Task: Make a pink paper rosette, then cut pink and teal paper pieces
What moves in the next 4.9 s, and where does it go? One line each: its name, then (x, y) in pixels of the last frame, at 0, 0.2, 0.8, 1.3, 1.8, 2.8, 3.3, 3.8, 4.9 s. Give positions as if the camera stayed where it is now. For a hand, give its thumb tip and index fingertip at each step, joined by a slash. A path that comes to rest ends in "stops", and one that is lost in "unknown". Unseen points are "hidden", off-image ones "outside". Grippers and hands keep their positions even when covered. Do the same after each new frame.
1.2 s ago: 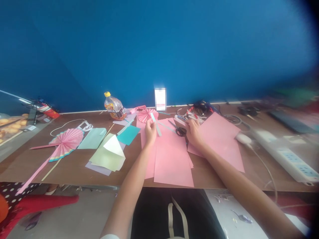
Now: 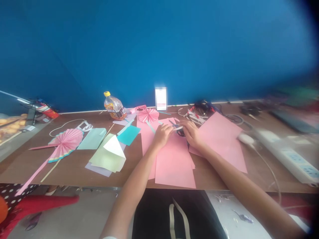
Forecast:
white tape strip: (176, 128) (176, 128) (178, 127) (177, 125) (169, 118) (188, 119) (176, 126) (184, 120) (170, 128)
pink paper sheet: (174, 159) (174, 159) (174, 159) (174, 159) (174, 159) (178, 160) (175, 155) (175, 148) (175, 152)
left hand: (175, 131)/(174, 130) (175, 131)/(175, 129) (174, 130)/(175, 129) (170, 126)/(171, 128) (154, 120)/(160, 121) (179, 146)/(171, 138) (172, 138)/(173, 130) (165, 128)/(161, 121) (162, 127)/(161, 131)
right hand: (184, 127)/(179, 125) (183, 128)/(178, 124) (188, 126)/(182, 123) (191, 129)/(185, 123) (193, 122)/(189, 121) (186, 126)/(189, 131) (179, 131)/(181, 135) (183, 127)/(186, 133) (179, 129)/(185, 137)

